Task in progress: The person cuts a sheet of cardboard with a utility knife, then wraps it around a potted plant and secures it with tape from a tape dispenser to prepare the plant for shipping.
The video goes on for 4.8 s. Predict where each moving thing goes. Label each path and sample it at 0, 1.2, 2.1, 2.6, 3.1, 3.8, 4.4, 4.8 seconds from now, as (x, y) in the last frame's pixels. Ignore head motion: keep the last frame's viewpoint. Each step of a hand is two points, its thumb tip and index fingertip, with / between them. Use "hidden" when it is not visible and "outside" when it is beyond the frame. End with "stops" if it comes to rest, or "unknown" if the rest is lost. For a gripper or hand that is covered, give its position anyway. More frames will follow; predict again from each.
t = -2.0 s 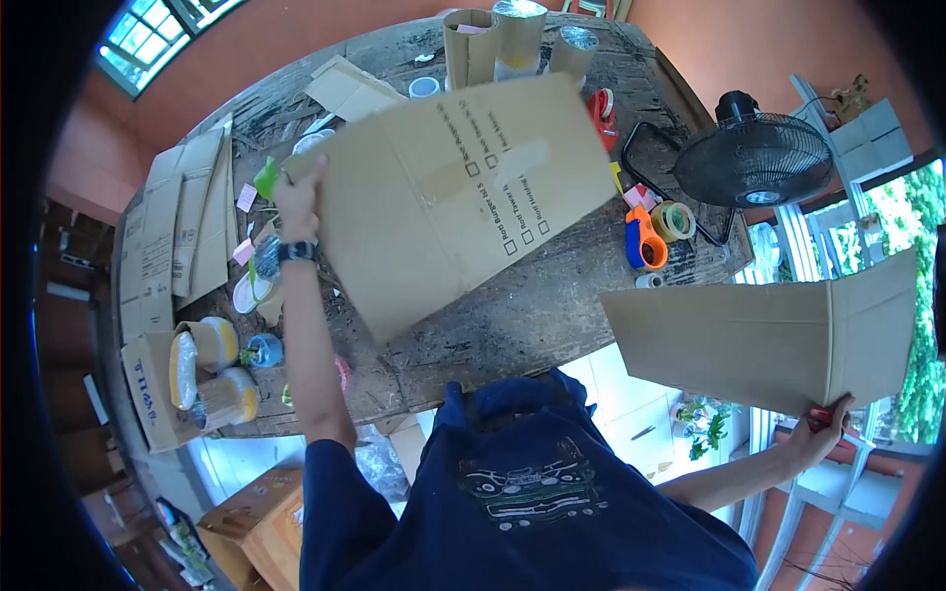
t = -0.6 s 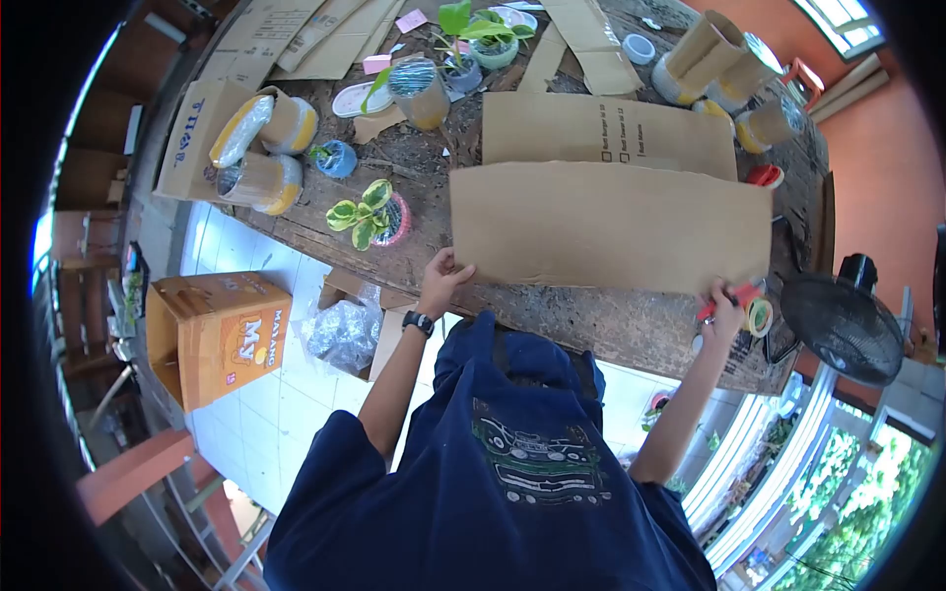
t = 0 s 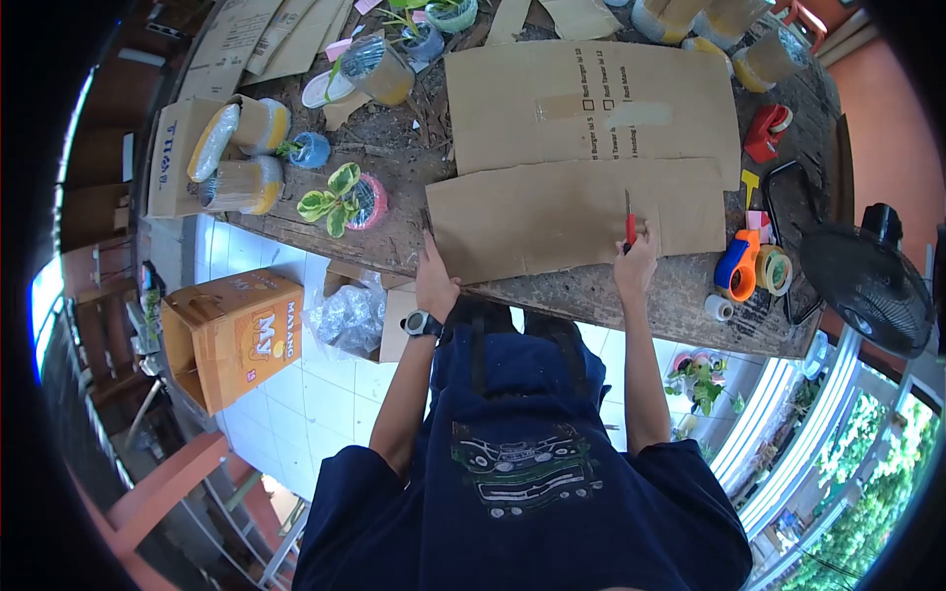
long plain cardboard strip: (576, 216) (521, 246) (513, 245) stops
red utility knife: (630, 228) (516, 275) (507, 282) (533, 279) (517, 265) (518, 230) (531, 217) (527, 300)
left hand: (460, 282)/(433, 236) (486, 292)/(496, 201) stops
right hand: (620, 239)/(630, 239) (513, 296)/(525, 264) (502, 303)/(515, 275) (521, 295)/(540, 264) (511, 277)/(524, 250) (512, 264)/(526, 236) (526, 238)/(539, 211) (524, 327)/(535, 297)

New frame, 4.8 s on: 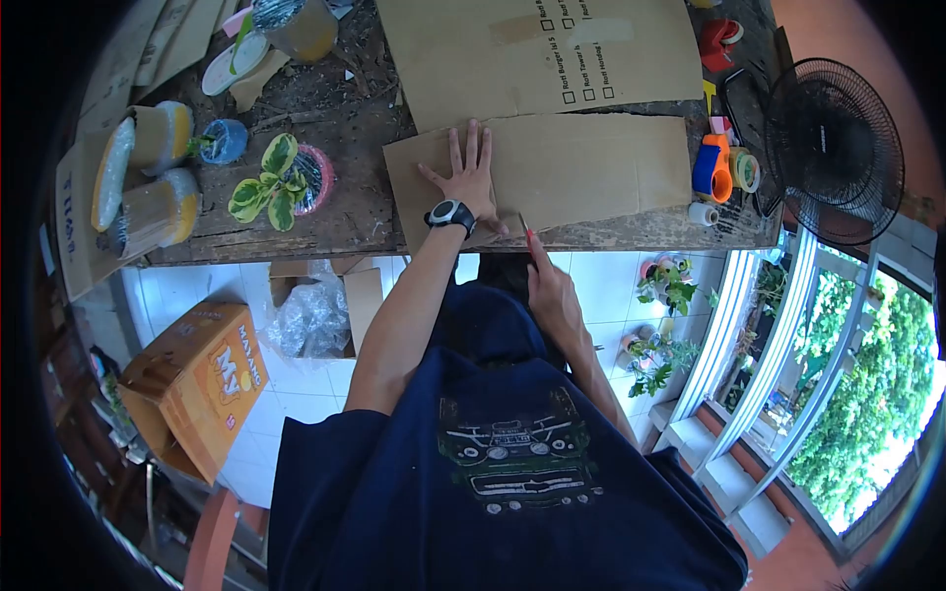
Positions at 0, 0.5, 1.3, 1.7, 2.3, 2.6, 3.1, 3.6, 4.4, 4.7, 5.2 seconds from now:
red utility knife: (529, 241) (512, 152) (514, 141) (533, 264) (507, 150) (530, 265) (530, 239) (531, 155) (539, 145) (552, 255) (554, 170)
right hand: (534, 271)/(538, 235) (512, 181)/(522, 149) (515, 169)/(522, 135) (540, 290)/(540, 258) (503, 175)/(512, 142) (533, 280)/(535, 245) (534, 264)/(537, 225) (529, 179)/(537, 146) (538, 169)/(545, 135) (554, 277)/(557, 242) (555, 194)/(556, 163)

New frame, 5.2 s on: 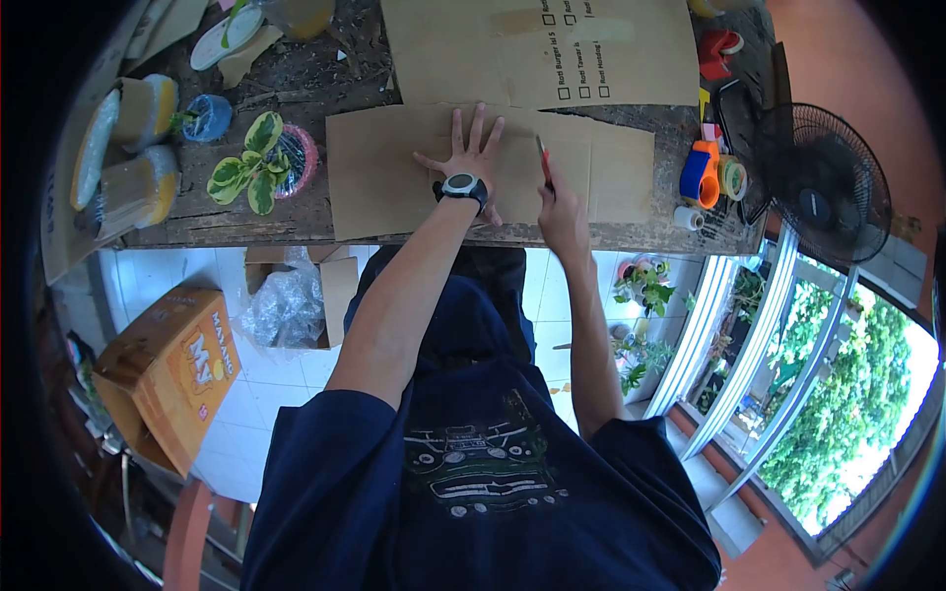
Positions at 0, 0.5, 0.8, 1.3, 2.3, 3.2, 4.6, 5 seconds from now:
red utility knife: (545, 165) (565, 139) (560, 241) (578, 181) (577, 150) (579, 273) (616, 161) (607, 273)
left hand: (495, 221)/(503, 119) (496, 221)/(503, 120) (495, 219)/(502, 119) (494, 220)/(521, 121) unknown
right hand: (545, 189)/(548, 158) (564, 163)/(571, 134) (564, 265)/(567, 231) (571, 205)/(583, 173) (574, 178)/(583, 143) (588, 287)/(588, 252) (608, 184)/(623, 158) (603, 299)/(610, 261)

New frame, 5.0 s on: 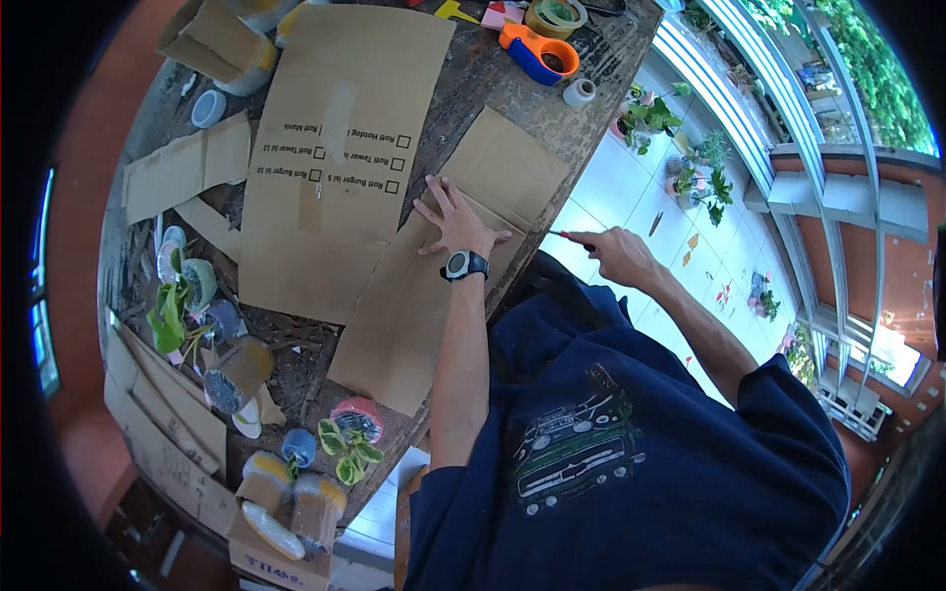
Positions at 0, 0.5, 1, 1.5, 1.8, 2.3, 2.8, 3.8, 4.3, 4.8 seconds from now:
long plain cardboard strip: (443, 266) (443, 266) (443, 266) (443, 266) (443, 266) (443, 266) (443, 266) (443, 266) (446, 259) (405, 175)
red utility knife: (573, 238) (557, 210) (510, 161) (499, 132) (597, 203) (487, 157) (541, 141) (542, 137) (640, 237) (640, 224)
left hand: (508, 238)/(444, 179) (508, 237)/(443, 176) (512, 236)/(444, 175) (515, 236)/(444, 174) (520, 236)/(443, 172) (520, 235)/(445, 173) (520, 235)/(442, 172) (520, 235)/(443, 172) (498, 232)/(437, 167) (291, 127)/(281, 141)
right hand: (595, 256)/(565, 228) (587, 238)/(554, 204) (537, 187)/(511, 157) (526, 157)/(503, 129) (622, 225)/(589, 196) (519, 186)/(489, 153) (567, 165)/(541, 132) (572, 158)/(543, 131) (641, 255)/(643, 227) (635, 235)/(627, 237)

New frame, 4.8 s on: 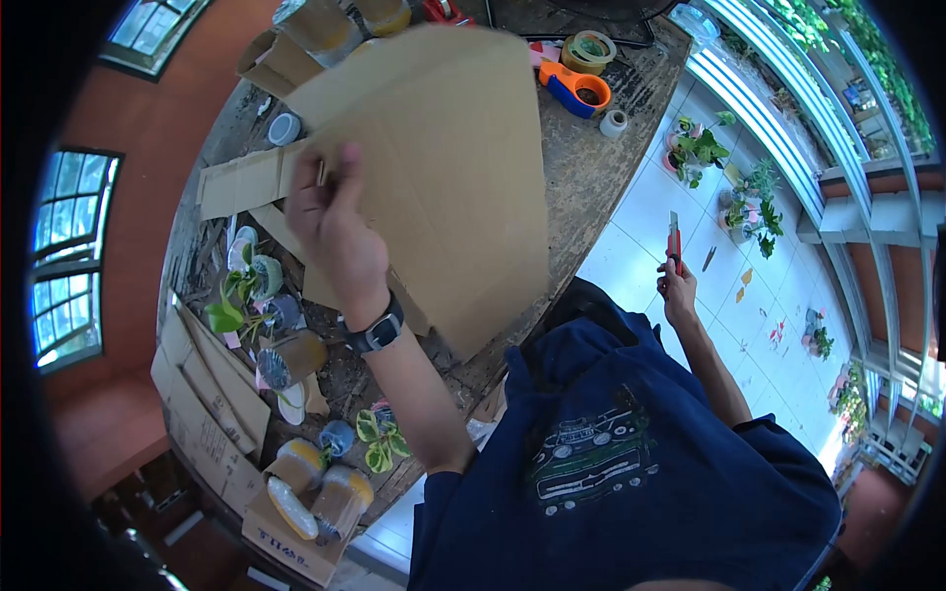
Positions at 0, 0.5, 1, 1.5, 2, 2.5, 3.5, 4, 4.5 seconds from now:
long plain cardboard strip: (440, 185) (434, 239) (467, 248) (489, 274) stops
red utility knife: (674, 247) (642, 226) (564, 203) (550, 204) (525, 196) (579, 245) (586, 230) (623, 264) (554, 189)
left hand: (354, 141)/(348, 150) (451, 302)/(440, 299) (474, 324)/(472, 328) (527, 252)/(485, 192) (551, 262)/(498, 197) stops
right hand: (668, 257)/(662, 260) (639, 242)/(634, 242) (574, 224)/(573, 203) (560, 223)/(558, 198) (537, 223)/(529, 191) (597, 278)/(583, 244) (607, 259)/(590, 227) (637, 277)/(616, 250) (573, 210)/(554, 182)

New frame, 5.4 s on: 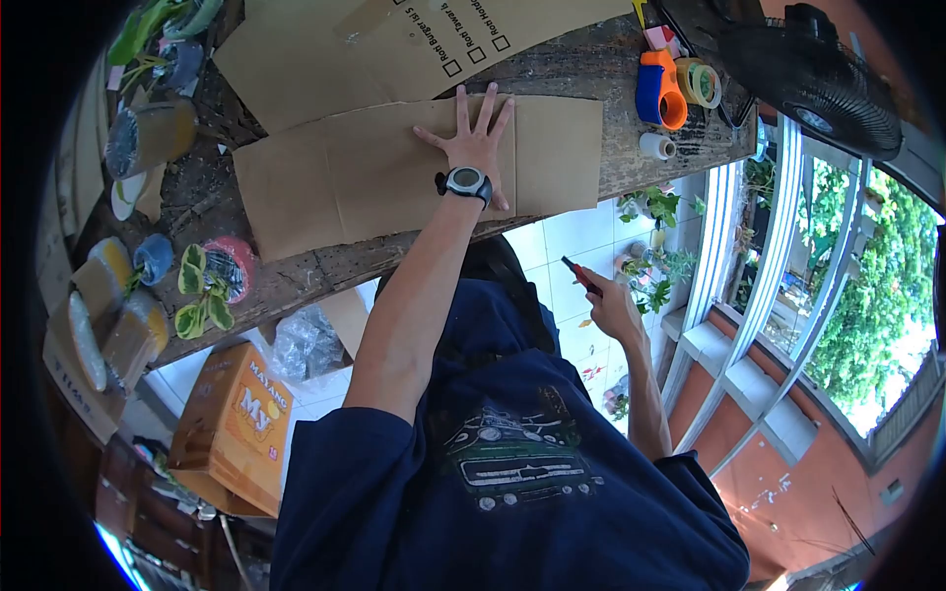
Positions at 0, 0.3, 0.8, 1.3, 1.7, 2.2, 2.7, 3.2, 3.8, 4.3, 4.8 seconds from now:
long plain cardboard strip: (421, 168) (421, 168) (421, 168) (421, 168) (421, 168) (421, 168) (421, 168) (422, 152) (469, 184) (386, 66) (368, 104)
red utility knife: (582, 276) (602, 132) (619, 219) (604, 250) (624, 136) (611, 243) (603, 150) (611, 71) stops
right hand: (596, 292)/(585, 263) (607, 161)/(609, 126) (623, 242)/(624, 209) (612, 269)/(605, 237) (621, 161)/(628, 128) (611, 266)/(612, 234) (593, 178)/(603, 144) (580, 129)/(624, 108) (638, 177)/(650, 165) (426, 272)/(417, 198) (462, 304)/(452, 293)

